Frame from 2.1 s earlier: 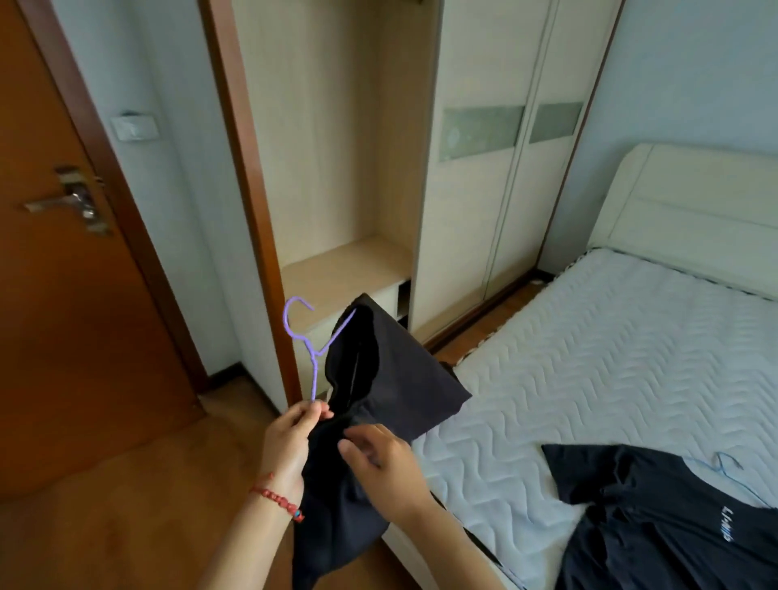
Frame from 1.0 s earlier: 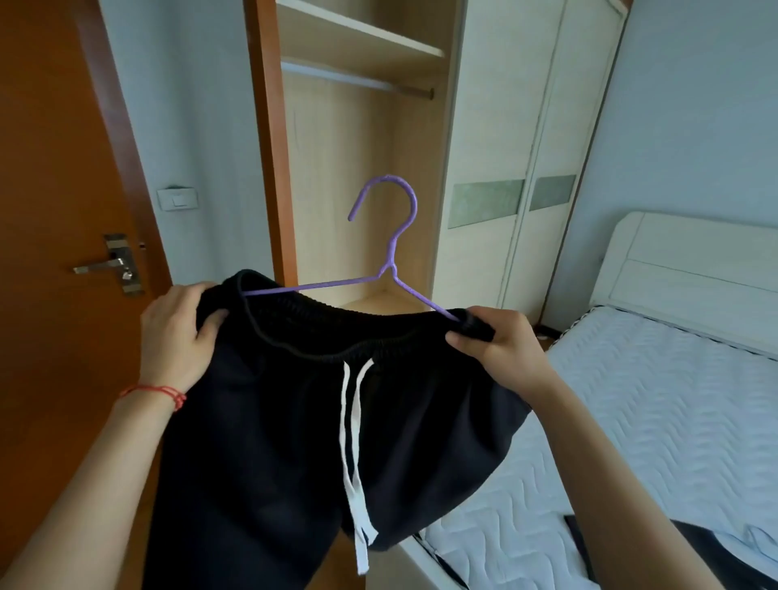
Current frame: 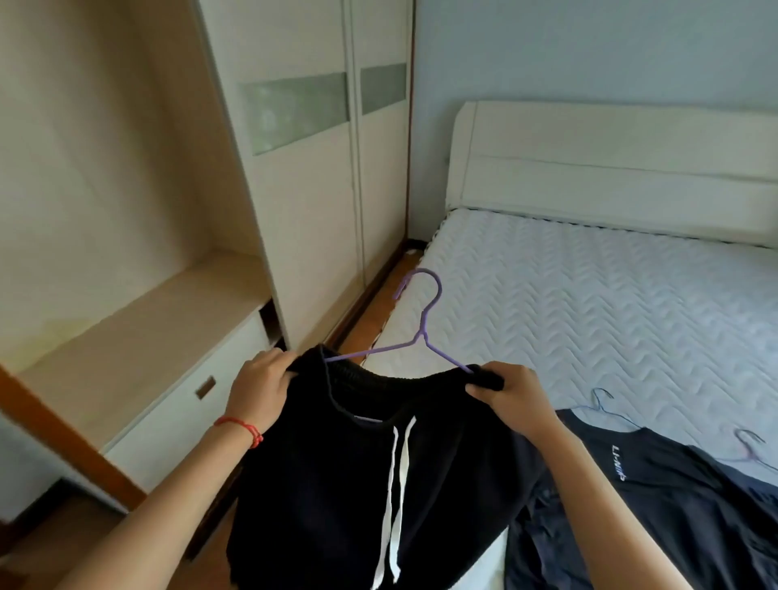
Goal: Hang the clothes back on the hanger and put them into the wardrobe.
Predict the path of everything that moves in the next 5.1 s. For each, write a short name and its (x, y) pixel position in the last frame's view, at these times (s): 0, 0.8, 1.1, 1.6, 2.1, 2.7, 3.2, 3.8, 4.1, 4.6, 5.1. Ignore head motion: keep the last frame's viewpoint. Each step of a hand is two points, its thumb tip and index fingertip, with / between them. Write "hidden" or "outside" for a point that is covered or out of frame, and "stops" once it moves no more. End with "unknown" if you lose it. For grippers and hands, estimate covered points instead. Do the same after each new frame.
black drawstring pants on purple hanger: (371, 493) (434, 412) (422, 435) (409, 437) (407, 449) (404, 445) (421, 448) (415, 459) (413, 462) (416, 476) (418, 486)
left hand: (289, 369)/(300, 353) (406, 333)/(408, 332) (404, 355)/(401, 338) (407, 483)/(412, 472) (410, 548)/(409, 510) (416, 464)/(425, 467) (427, 452)/(446, 466) (423, 504)/(446, 520) outside (412, 568)/(415, 589) outside
right hand: (466, 386)/(469, 383) (499, 358)/(504, 362) (482, 375)/(492, 364) (459, 506)/(467, 496) (423, 494)/(423, 495) (433, 485)/(427, 479) (516, 499)/(497, 494) (511, 498)/(489, 494) (456, 564)/(444, 569) outside outside

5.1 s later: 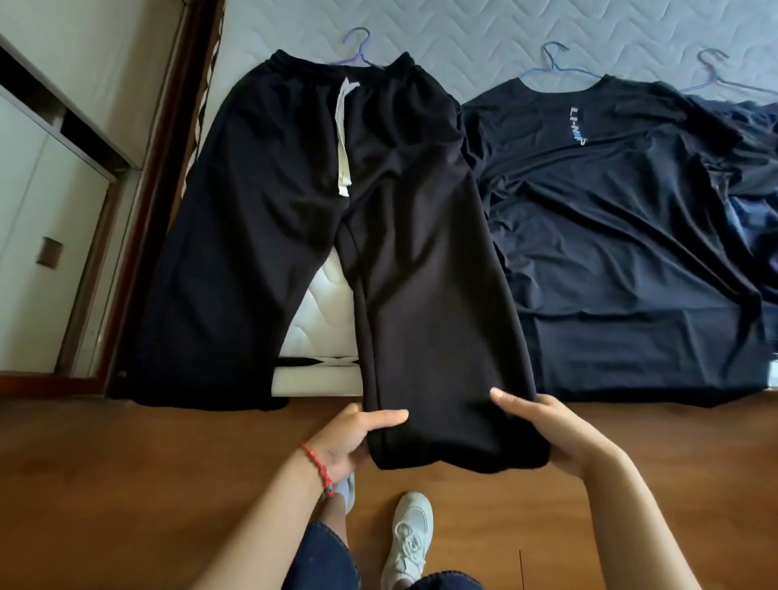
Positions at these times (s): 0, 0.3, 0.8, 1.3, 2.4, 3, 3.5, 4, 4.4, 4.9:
black drawstring pants on purple hanger: (340, 225) (339, 227) (333, 221) (333, 221) (343, 233) (322, 197) (153, 134) outside hidden hidden
left hand: (415, 423)/(413, 408) (364, 420)/(350, 412) (282, 292)/(277, 271) (307, 245)/(296, 220) (314, 228)/(297, 213) (281, 82)/(281, 63) outside unknown
right hand: (486, 394)/(482, 402) (494, 414)/(505, 413) (412, 293)/(419, 282) (417, 168)/(421, 164) (391, 84)/(410, 83) (340, 22)/(352, 33) outside unknown

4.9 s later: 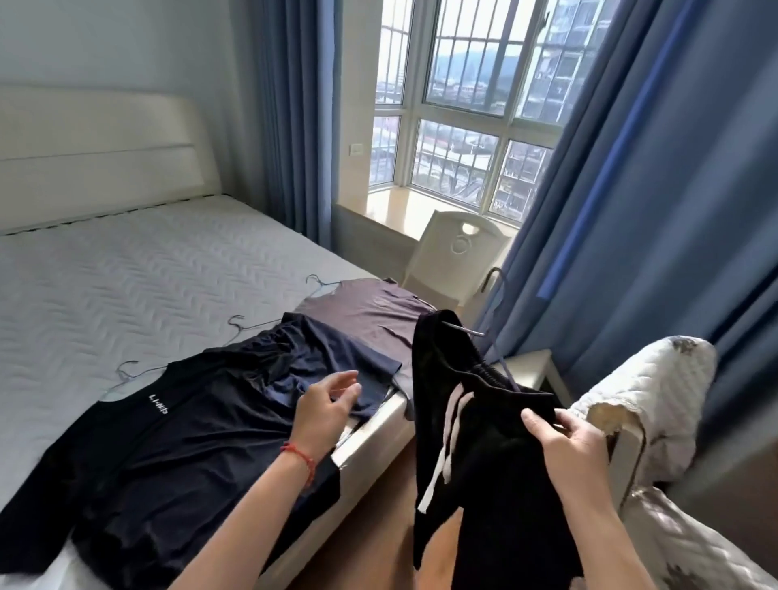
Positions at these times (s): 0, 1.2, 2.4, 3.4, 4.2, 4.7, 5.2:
black drawstring pants on purple hanger: (486, 468) (455, 241) (366, 282) (372, 285) (427, 250) (478, 240) (466, 226)
navy shorts on purple hanger: (322, 362) (322, 362) (322, 362) (297, 354) (339, 281) (379, 235) (385, 229)
left hand: (359, 385)/(358, 373) (346, 260)/(343, 260) (246, 323)/(239, 326) (256, 303)/(257, 309) (322, 224)/(322, 229) (334, 195)/(336, 202) (266, 181)/(269, 190)
right hand: (519, 405)/(522, 414) (459, 202)/(461, 209) (365, 256)/(368, 259) (371, 252)/(381, 268) (439, 224)/(437, 220) (480, 207)/(483, 209) (453, 177)/(459, 185)

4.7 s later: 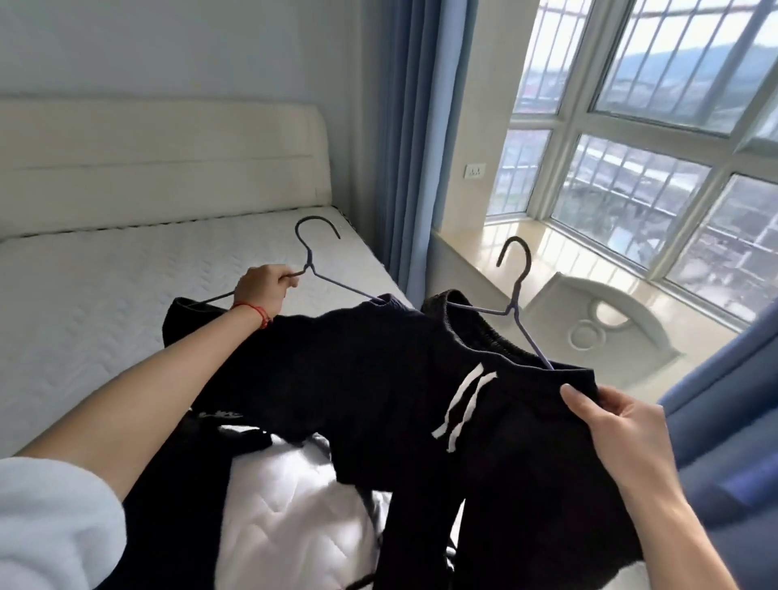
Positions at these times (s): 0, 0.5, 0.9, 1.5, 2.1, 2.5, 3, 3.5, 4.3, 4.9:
black drawstring pants on purple hanger: (517, 480) (404, 481) outside hidden hidden hidden hidden hidden hidden hidden
navy shorts on purple hanger: (322, 377) outside hidden hidden hidden hidden hidden hidden hidden hidden
left hand: (291, 276)/(297, 285) outside unknown
right hand: (556, 382)/(558, 396) (403, 365)/(408, 401) unknown

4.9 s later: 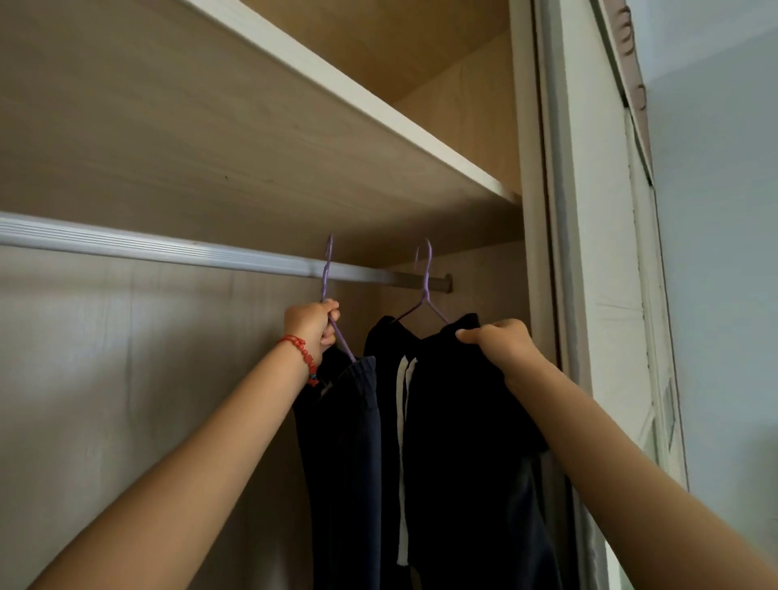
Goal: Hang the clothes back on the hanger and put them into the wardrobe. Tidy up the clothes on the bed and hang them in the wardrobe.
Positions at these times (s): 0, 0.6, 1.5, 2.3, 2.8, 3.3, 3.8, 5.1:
black drawstring pants on purple hanger: (456, 474) (408, 447) (423, 458) (441, 498) (441, 498) (441, 498) (441, 498) hidden
navy shorts on purple hanger: (343, 474) (351, 451) (367, 464) (358, 563) (358, 563) (358, 563) (358, 563) hidden
left hand: (332, 306)/(340, 308) (323, 320)/(334, 323) (331, 324)/(341, 329) (295, 500)/(306, 488) outside unknown
right hand: (455, 336)/(460, 340) (411, 329)/(426, 328) (431, 350)/(432, 354) (446, 526)/(439, 497) outside outside unknown

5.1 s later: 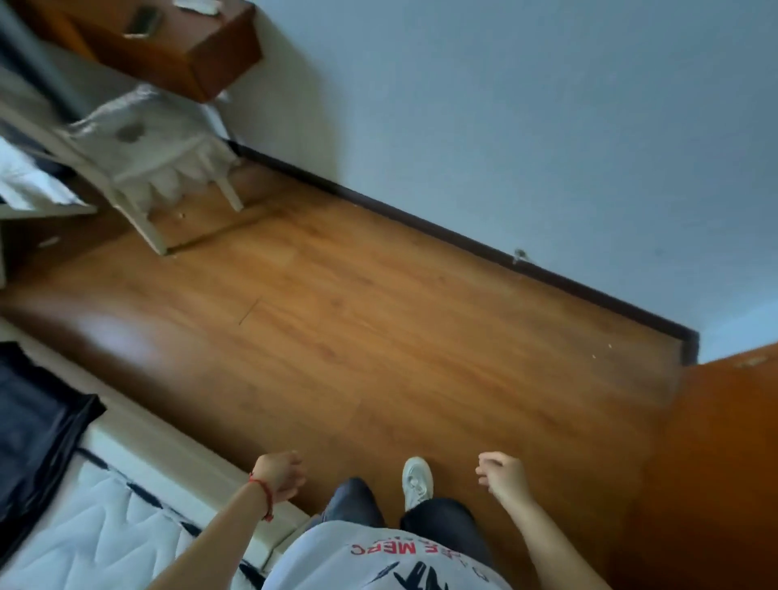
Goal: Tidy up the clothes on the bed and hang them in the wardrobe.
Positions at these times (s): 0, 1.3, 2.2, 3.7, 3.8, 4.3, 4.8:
black Li-Ning T-shirt on blue hanger: (34, 438) (34, 438) (34, 438) (34, 438) outside outside outside
left hand: (298, 457)/(304, 462) (33, 379)/(36, 369) outside outside outside outside outside
right hand: (484, 463)/(474, 462) (133, 234)/(131, 238) outside outside outside outside outside

